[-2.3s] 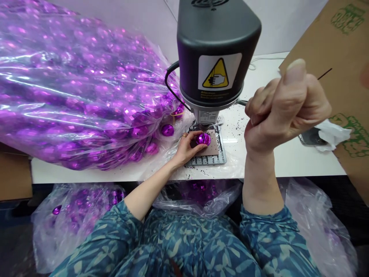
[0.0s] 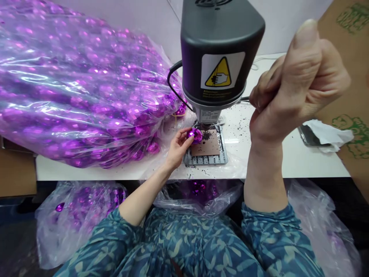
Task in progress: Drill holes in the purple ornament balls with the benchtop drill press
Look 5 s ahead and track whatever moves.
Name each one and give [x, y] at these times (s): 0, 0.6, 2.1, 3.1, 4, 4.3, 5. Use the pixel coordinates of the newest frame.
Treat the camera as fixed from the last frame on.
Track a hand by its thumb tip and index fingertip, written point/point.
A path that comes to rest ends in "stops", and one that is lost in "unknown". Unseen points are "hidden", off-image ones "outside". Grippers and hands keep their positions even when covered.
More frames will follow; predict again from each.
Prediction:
purple ornament ball: [195, 136] [205, 138] [202, 168] hidden hidden hidden hidden
purple ornament ball: hidden hidden hidden [183, 120] [201, 138] [202, 140] [205, 140]
left hand: [193, 136]/[192, 130] [207, 144]/[201, 132] [209, 177]/[205, 164] [191, 122]/[187, 113] [203, 146]/[202, 133] [206, 147]/[203, 134] [210, 148]/[204, 134]
right hand: [312, 30]/[269, 88] [316, 31]/[270, 90] [309, 7]/[272, 77] [309, 26]/[269, 91] [316, 31]/[274, 96] [313, 35]/[273, 96] [294, 86]/[266, 127]

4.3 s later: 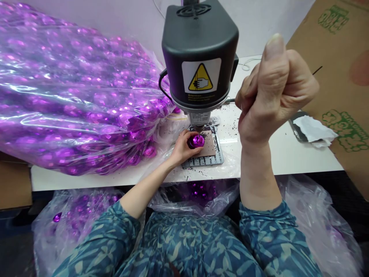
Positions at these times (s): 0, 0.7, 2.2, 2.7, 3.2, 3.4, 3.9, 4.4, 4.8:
drill press feed lever: [231, 100] [229, 105] [230, 92] [231, 91] [232, 92] [231, 94] [230, 98] stops
purple ornament ball: hidden hidden hidden hidden [178, 112] [177, 133] [190, 141] [193, 138] [198, 138]
right hand: [276, 40]/[254, 96] [268, 86]/[252, 125] [276, 0]/[249, 75] [276, 9]/[249, 81] [277, 20]/[249, 87] [278, 24]/[251, 89] [279, 21]/[251, 90] [280, 27]/[253, 93] [277, 32]/[252, 94]

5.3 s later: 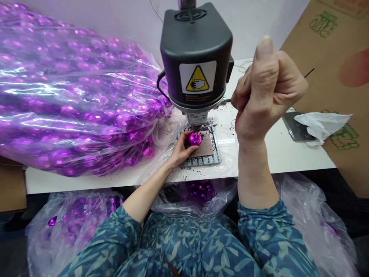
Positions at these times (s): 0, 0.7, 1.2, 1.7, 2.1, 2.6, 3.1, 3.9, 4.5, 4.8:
drill press feed lever: [227, 100] [229, 101] [227, 102] [226, 107] [226, 110] [225, 92] [227, 92] [227, 96] stops
purple ornament ball: [195, 139] [199, 141] [198, 141] [199, 141] [199, 141] [203, 183] hidden hidden hidden hidden
purple ornament ball: hidden hidden hidden hidden hidden hidden hidden [172, 134] [192, 140] [195, 141]
left hand: [199, 147]/[193, 133] [202, 148]/[197, 135] [203, 147]/[196, 135] [203, 147]/[196, 135] [204, 147]/[197, 135] [208, 192]/[206, 174] [175, 117]/[176, 117] [175, 139]/[171, 127] [195, 147]/[188, 133] [199, 148]/[195, 134]
right hand: [262, 44]/[247, 96] [266, 46]/[249, 97] [265, 69]/[243, 114] [255, 111]/[247, 133] [252, 108]/[246, 133] [250, 6]/[246, 71] [263, 7]/[239, 72] [267, 14]/[241, 79] [266, 18]/[244, 81] [262, 23]/[247, 83]

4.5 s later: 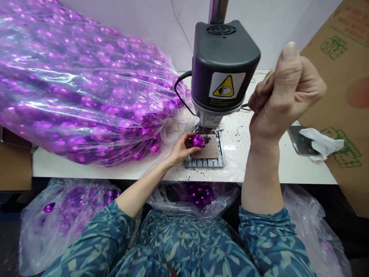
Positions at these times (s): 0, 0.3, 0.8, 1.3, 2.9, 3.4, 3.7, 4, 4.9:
drill press feed lever: [245, 105] [245, 106] [244, 108] [241, 114] [244, 104] [244, 103] [244, 105] [242, 106] [242, 108]
purple ornament ball: hidden hidden hidden hidden hidden hidden hidden [178, 124] [186, 140]
left hand: [201, 149]/[195, 135] [205, 150]/[202, 137] [209, 151]/[205, 137] [209, 151]/[204, 138] unknown
right hand: [294, 45]/[262, 93] [292, 50]/[266, 95] [291, 65]/[263, 108] [279, 110]/[260, 136] [295, 38]/[261, 91] [291, 45]/[263, 98] [293, 49]/[261, 98] [295, 54]/[261, 101] [292, 66]/[260, 108]

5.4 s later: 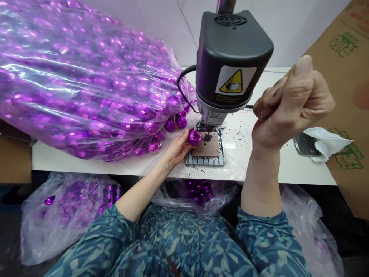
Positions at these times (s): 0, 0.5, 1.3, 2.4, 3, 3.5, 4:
drill press feed lever: [250, 106] [249, 107] [250, 107] [246, 114] [246, 115] [252, 103] [255, 108]
purple ornament ball: [194, 138] [199, 134] [205, 139] [207, 141] [208, 141] [203, 188] hidden
left hand: [189, 129]/[192, 129] [200, 136]/[194, 129] [208, 147]/[205, 135] [210, 148]/[205, 136] [212, 148]/[206, 136] [208, 203]/[208, 186] [186, 129]/[185, 126]
right hand: [308, 63]/[268, 108] [305, 65]/[267, 109] [307, 66]/[269, 108] [279, 121]/[263, 140] [277, 121]/[260, 141] [311, 38]/[274, 88] [332, 32]/[263, 90]

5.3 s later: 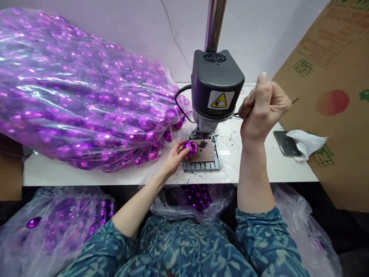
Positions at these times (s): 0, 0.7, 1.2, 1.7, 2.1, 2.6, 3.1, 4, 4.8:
drill press feed lever: [236, 115] [236, 114] [235, 114] [231, 120] [232, 123] [232, 124] [234, 114] [235, 112] [235, 116]
purple ornament ball: [191, 148] [199, 148] [202, 147] [202, 146] [202, 146] [203, 147] [197, 156] hidden hidden
left hand: [191, 147]/[188, 141] [202, 153]/[201, 141] [206, 153]/[202, 141] [205, 153]/[202, 142] [205, 153]/[202, 142] [205, 153]/[202, 142] [203, 163]/[198, 153] unknown
right hand: [266, 74]/[250, 107] [264, 74]/[250, 107] [264, 81]/[250, 111] [260, 117]/[248, 136] [253, 129]/[247, 142] [244, 136]/[242, 147] [261, 76]/[248, 106] [265, 79]/[246, 110] [264, 84]/[247, 113]

